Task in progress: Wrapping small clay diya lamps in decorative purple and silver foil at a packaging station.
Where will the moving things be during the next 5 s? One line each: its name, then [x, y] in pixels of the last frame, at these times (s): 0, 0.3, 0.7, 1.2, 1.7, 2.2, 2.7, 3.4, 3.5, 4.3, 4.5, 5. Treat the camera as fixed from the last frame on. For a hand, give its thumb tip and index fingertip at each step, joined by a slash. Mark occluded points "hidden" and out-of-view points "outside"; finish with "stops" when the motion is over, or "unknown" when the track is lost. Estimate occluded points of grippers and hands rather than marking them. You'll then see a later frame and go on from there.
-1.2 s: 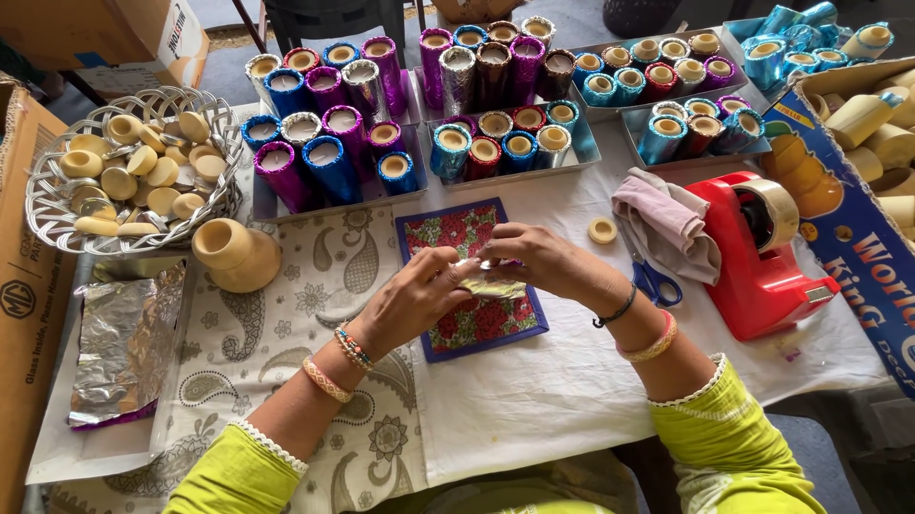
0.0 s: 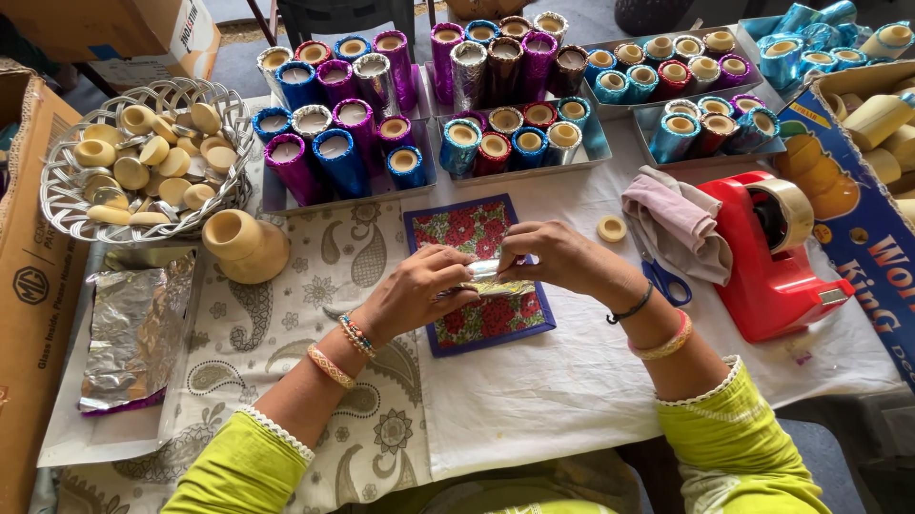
purple and silver foil sheet: [492, 277] [491, 275] [499, 272] [488, 260] [483, 264] [480, 265] [479, 267] [470, 271] [472, 272] [479, 259] stops
left hand: [475, 299]/[467, 279] [474, 298]/[464, 280] [480, 293]/[469, 272] [479, 292]/[466, 271] [476, 289]/[467, 264] [473, 285]/[466, 262] [474, 280]/[467, 258] [459, 248]/[464, 213] [467, 244]/[471, 214] [473, 284]/[464, 261] [465, 271]/[461, 261] [476, 276]/[473, 260]
right hand: [503, 279]/[503, 269] [507, 276]/[507, 264] [516, 253]/[507, 241] [504, 252]/[505, 242] [494, 274]/[490, 259] [494, 277]/[488, 251] [494, 274]/[479, 248] [495, 293]/[480, 262] [494, 294]/[480, 262] [498, 282]/[482, 255] stops

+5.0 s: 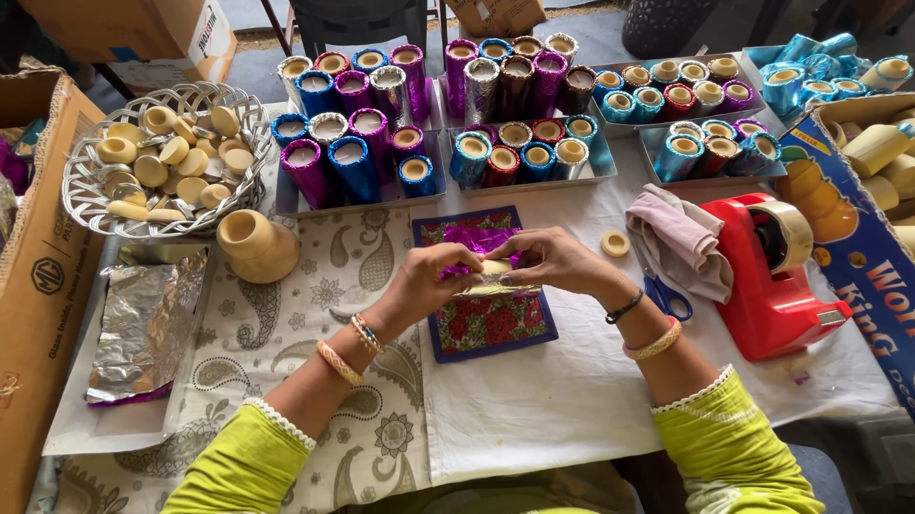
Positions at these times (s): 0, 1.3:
right hand: [503, 283]/[488, 259] [598, 246]/[595, 227]

